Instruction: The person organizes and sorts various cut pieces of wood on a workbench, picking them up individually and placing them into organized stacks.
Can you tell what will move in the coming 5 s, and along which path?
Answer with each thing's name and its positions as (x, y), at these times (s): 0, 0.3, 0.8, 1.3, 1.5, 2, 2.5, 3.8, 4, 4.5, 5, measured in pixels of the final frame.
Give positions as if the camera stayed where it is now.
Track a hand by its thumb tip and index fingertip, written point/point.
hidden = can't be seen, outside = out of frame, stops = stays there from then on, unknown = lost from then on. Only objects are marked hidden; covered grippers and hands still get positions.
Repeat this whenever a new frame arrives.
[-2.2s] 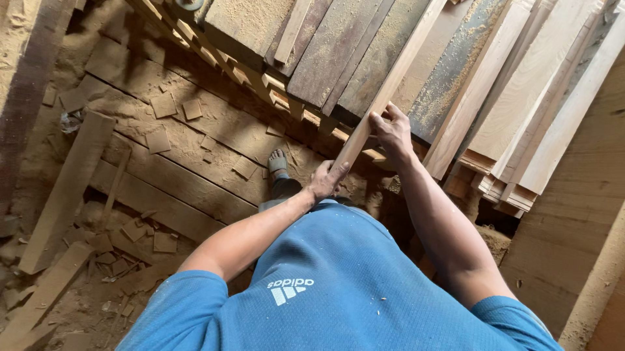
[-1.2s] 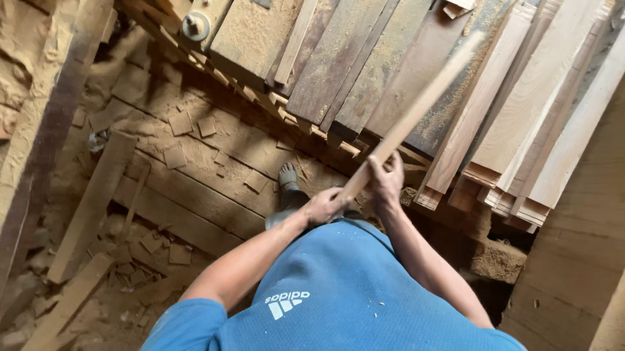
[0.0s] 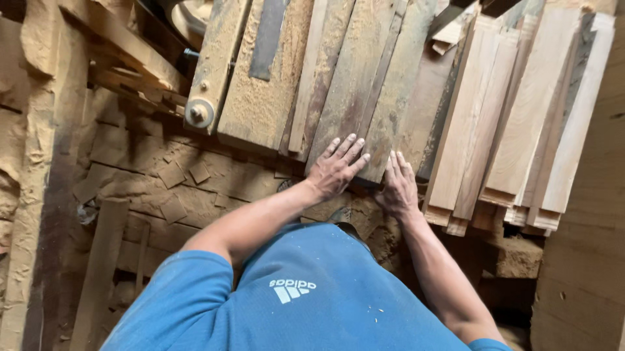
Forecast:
metal adjustment bolt: (191, 54) (191, 54) (191, 54) (191, 54) (201, 55) (199, 60) hidden (219, 76) stops
left hand: (351, 167)/(370, 153) (351, 174)/(369, 144) (340, 169)/(347, 141) (211, 41)/(209, 49) (218, 47)/(218, 54) (211, 57)/(211, 55) unknown
right hand: (372, 185)/(394, 152) (374, 178)/(395, 148) (389, 176)/(399, 140) (416, 157)/(443, 134) (420, 156)/(446, 132) (418, 157)/(444, 131) (417, 157)/(444, 130) (431, 185)/(456, 156) stops

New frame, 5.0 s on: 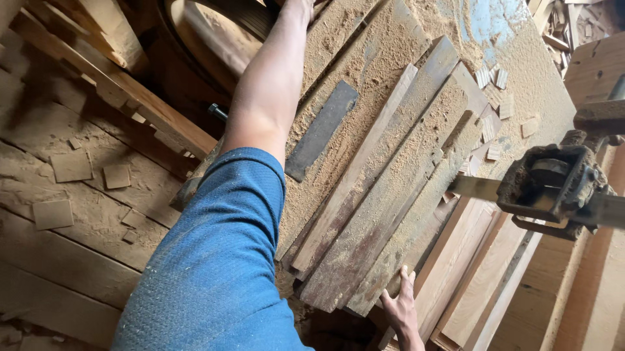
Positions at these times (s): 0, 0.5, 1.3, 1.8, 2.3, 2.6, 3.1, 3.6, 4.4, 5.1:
long light wooden plank: (444, 265) (444, 265) (444, 265) (444, 265) (444, 265) (444, 265) (444, 265) (444, 265) (419, 290) (394, 250)
metal adjustment bolt: (218, 112) (218, 112) (218, 112) (256, 112) (254, 122) (261, 111) hidden hidden hidden hidden
left hand: (341, 26)/(339, 33) (341, 23)/(341, 27) (339, 21)/(340, 21) (261, 89)/(253, 101) (248, 111)/(248, 105) (255, 101)/(254, 94) (247, 101)/(252, 96) (337, 303)/(333, 288) (345, 343)/(351, 317) (334, 308)/(314, 273)
right hand: (386, 290)/(408, 268) (385, 288)/(408, 267) (389, 287)/(410, 264) (392, 275)/(415, 254) (399, 270)/(421, 248) (399, 271)/(421, 249) (379, 270)/(400, 249) (405, 283)/(421, 275) (382, 305)/(395, 272) (378, 264)/(384, 243)

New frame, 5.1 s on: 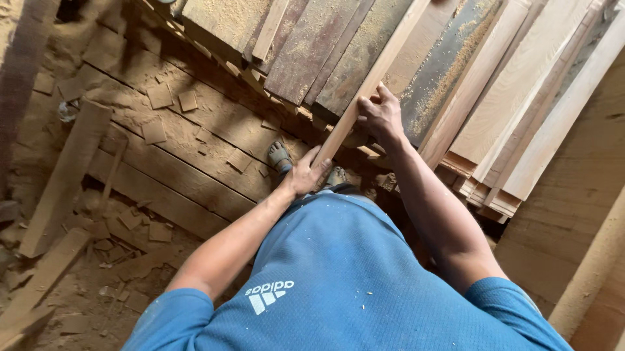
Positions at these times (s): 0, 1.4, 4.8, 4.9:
long light wooden plank: (373, 78) (380, 70) (445, 81) (445, 81)
left hand: (330, 162)/(318, 145) (338, 151)/(324, 138) unknown
right hand: (360, 98)/(368, 82) (373, 85)/(388, 70) (381, 104)/(408, 77) (387, 107)/(418, 83)

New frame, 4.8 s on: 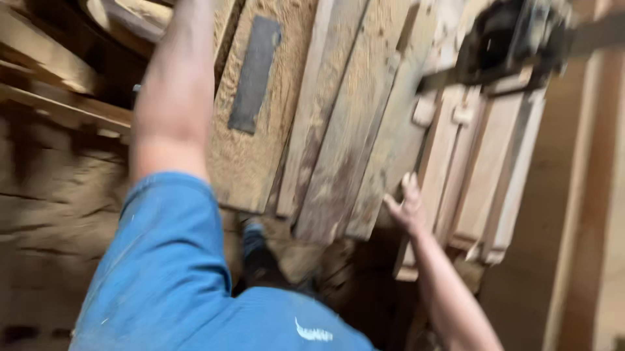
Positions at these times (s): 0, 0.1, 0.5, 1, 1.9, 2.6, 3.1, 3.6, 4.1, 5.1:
long light wooden plank: (432, 175) (432, 175) (432, 175) (432, 175) (418, 203) (390, 183) (390, 184) (392, 178) (388, 177) (387, 217)
right hand: (384, 197)/(406, 173) (386, 196)/(411, 173) (383, 195)/(409, 174) (399, 195)/(414, 182) (394, 249)/(405, 225) (386, 218)/(384, 200) (389, 212)/(386, 196) (393, 208)/(389, 193) (392, 204)/(391, 185) (386, 238)/(381, 224)

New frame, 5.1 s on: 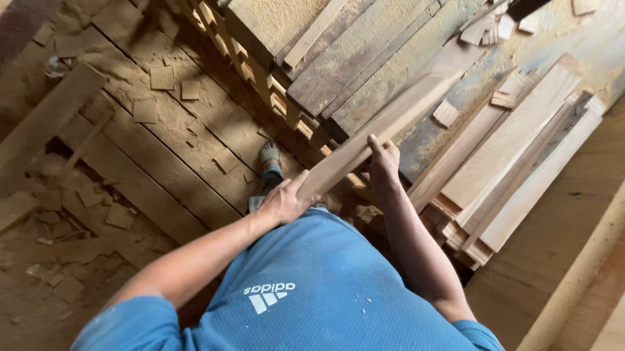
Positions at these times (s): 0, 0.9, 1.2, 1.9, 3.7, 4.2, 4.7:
long light wooden plank: (376, 132) (377, 152) (385, 141) (461, 136) (434, 198) (418, 186) (361, 129)
left hand: (318, 196)/(303, 170) (277, 217)/(258, 209) (287, 210)/(275, 188) outside (356, 120)/(382, 66) (318, 227)/(318, 188) (326, 180)/(320, 185)
right hand: (366, 141)/(368, 134) (359, 176)/(344, 162) (367, 162)/(358, 154) (455, 126)/(475, 139) (434, 205)/(439, 198) (406, 161)/(407, 155) (367, 123)/(377, 117)

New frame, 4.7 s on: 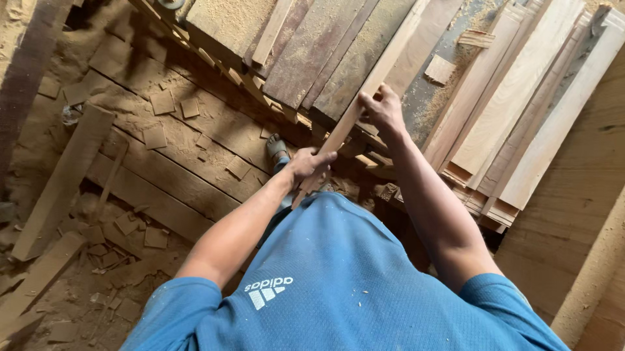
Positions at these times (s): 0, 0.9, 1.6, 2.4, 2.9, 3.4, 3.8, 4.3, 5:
long light wooden plank: (361, 99) (366, 96) (368, 89) (408, 98) (407, 100) (418, 95) (390, 107) (358, 115) (382, 109)
left hand: (335, 157)/(330, 162) (331, 151)/(322, 166) (335, 149)/(325, 163) (286, 67)/(262, 63) unknown
right hand: (365, 92)/(375, 84) (369, 84)/(369, 79) (369, 81)/(371, 73) (380, 116)/(405, 112) (381, 108)/(420, 109) (393, 108)/(423, 109) (373, 121)/(393, 118) (353, 133)/(368, 119) (366, 130)/(373, 125)

